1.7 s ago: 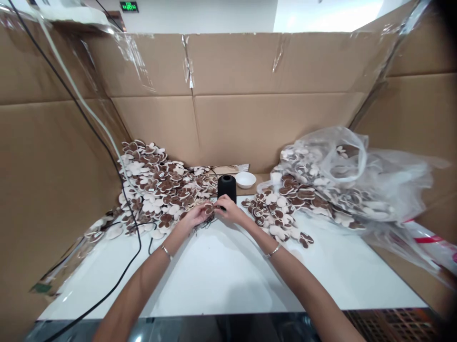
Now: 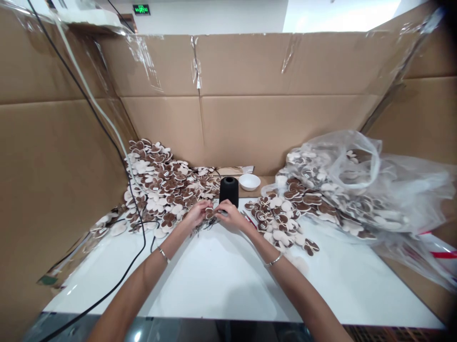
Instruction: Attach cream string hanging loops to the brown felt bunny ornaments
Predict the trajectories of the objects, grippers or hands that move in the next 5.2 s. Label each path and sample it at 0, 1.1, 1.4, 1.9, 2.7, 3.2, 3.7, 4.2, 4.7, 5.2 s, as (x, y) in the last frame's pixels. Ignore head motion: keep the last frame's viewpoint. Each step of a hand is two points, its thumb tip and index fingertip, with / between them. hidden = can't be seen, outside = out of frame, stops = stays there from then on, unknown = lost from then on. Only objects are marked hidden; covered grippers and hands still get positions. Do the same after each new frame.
left hand: (212, 206)/(210, 207) (211, 217)/(210, 220) (216, 217)/(215, 221) (213, 211)/(213, 213) (215, 220)/(214, 221) (217, 220)/(214, 221) (214, 219)/(215, 216) (216, 215)/(214, 215) (212, 212)/(214, 214) (214, 220)/(216, 225)

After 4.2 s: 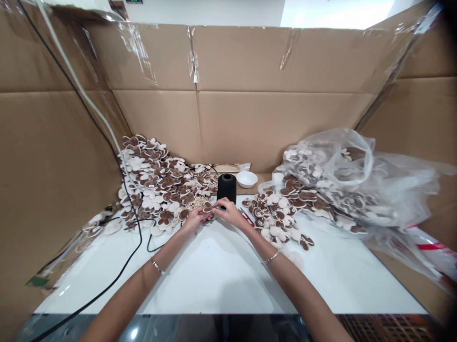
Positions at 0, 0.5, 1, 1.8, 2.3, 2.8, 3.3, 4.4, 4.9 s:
brown and cream felt ornament: (208, 208) (214, 209) (216, 211) (215, 199) (216, 201) (217, 204) (211, 206) (209, 210) (206, 214)
left hand: (213, 213)/(211, 213) (209, 210)/(212, 212) (211, 218)/(213, 222) (212, 206)/(218, 203) (212, 208)/(216, 204) (214, 203)/(217, 205) (210, 200)/(210, 201) (210, 204)/(209, 209) (207, 209)/(204, 216)
right hand: (214, 210)/(212, 210) (215, 213)/(212, 215) (217, 213)/(216, 216) (220, 202)/(219, 203) (221, 202)/(219, 204) (219, 208)/(215, 208) (214, 210)/(213, 209) (214, 204)/(212, 203) (210, 201)/(213, 206)

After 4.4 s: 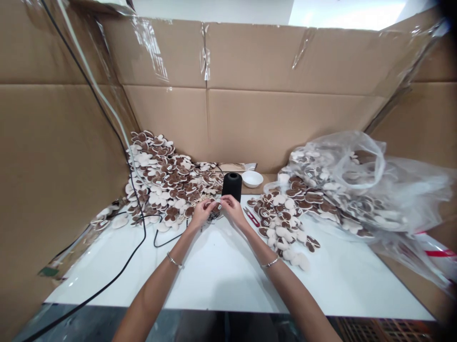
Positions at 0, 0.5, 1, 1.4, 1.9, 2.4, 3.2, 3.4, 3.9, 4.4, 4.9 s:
brown and cream felt ornament: (216, 208) (212, 212) (211, 214) (211, 213) (212, 214) (211, 214) (210, 215) (211, 216) hidden hidden hidden
red thread snips: (252, 217) (252, 217) (252, 217) (247, 215) (224, 208) (217, 210) (212, 212) (211, 213) (233, 212) (235, 217) (244, 218)
left hand: (217, 202)/(215, 208) (214, 207)/(210, 214) (210, 209)/(209, 215) (210, 211)/(211, 211) (208, 213)/(211, 211) (210, 214)/(211, 214) (210, 213)/(211, 217) (211, 214)/(212, 218) (206, 201)/(202, 196) (215, 210)/(216, 210) (218, 216)/(220, 217)
right hand: (221, 202)/(219, 202) (216, 199)/(219, 204) (235, 200)/(233, 199) (250, 221)/(247, 211) (228, 207)/(228, 215) (219, 205)/(221, 210) (215, 207)/(218, 210) (214, 207)/(217, 211) (235, 211)/(236, 217) (237, 220)/(237, 219) (261, 212)/(259, 206)

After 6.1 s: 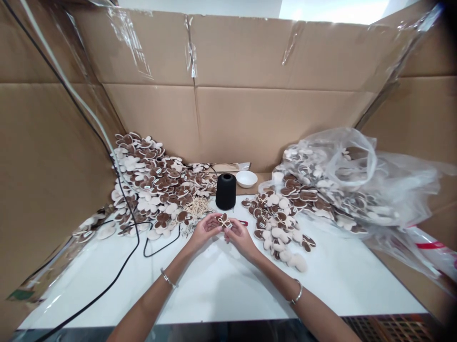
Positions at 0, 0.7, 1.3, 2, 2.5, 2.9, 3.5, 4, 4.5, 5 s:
brown and cream felt ornament: (224, 222) (221, 225) (221, 228) stops
left hand: (223, 228)/(222, 215) (225, 227)/(218, 231) (219, 227)/(219, 233) (220, 225)/(220, 229) (216, 224)/(217, 229) (214, 220)/(215, 228) (218, 226)/(217, 226) (217, 225)/(217, 229) (216, 221)/(217, 227) (214, 220)/(214, 228)
right hand: (226, 229)/(224, 221) (222, 233)/(222, 232) (223, 225)/(223, 234) (225, 225)/(223, 233) (221, 221)/(218, 230) (220, 218)/(217, 226) (219, 217)/(219, 232) (218, 220)/(217, 233) (219, 218)/(220, 228) (218, 219)/(220, 228)

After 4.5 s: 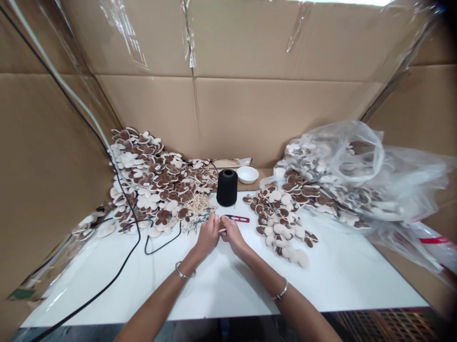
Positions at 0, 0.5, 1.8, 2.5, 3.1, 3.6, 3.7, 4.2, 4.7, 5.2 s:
brown and cream felt ornament: (221, 225) (220, 226) (219, 225) (220, 226) (222, 224) (220, 218) (220, 218) (218, 212) (218, 210) (217, 209)
small cream string loop: hidden hidden hidden hidden hidden hidden hidden (196, 206) (214, 209) (217, 215)
left hand: (217, 218)/(219, 224) (216, 217)/(216, 225) (214, 213)/(216, 221) (218, 218)/(218, 225) (218, 215)/(218, 225) (215, 211)/(213, 223) (211, 209)/(208, 222) (200, 202)/(200, 208) (214, 206)/(214, 203) (214, 208)/(212, 204)
right hand: (220, 215)/(222, 225) (220, 216)/(222, 225) (220, 215)/(222, 223) (222, 217)/(221, 226) (221, 214)/(222, 222) (219, 211)/(222, 220) (219, 209)/(221, 219) (222, 207)/(219, 215) (218, 214)/(216, 213) (221, 209)/(214, 213)

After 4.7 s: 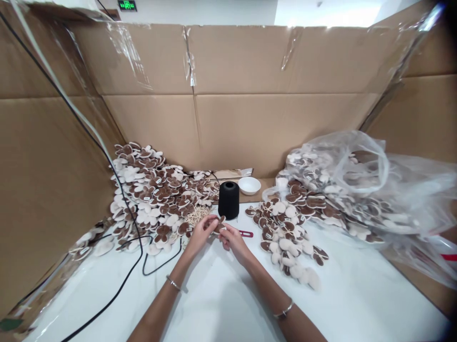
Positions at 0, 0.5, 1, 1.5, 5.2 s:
left hand: (216, 221)/(216, 217) (215, 223)/(213, 218) (221, 233)/(220, 232) (219, 231)/(219, 238) (220, 224)/(217, 231)

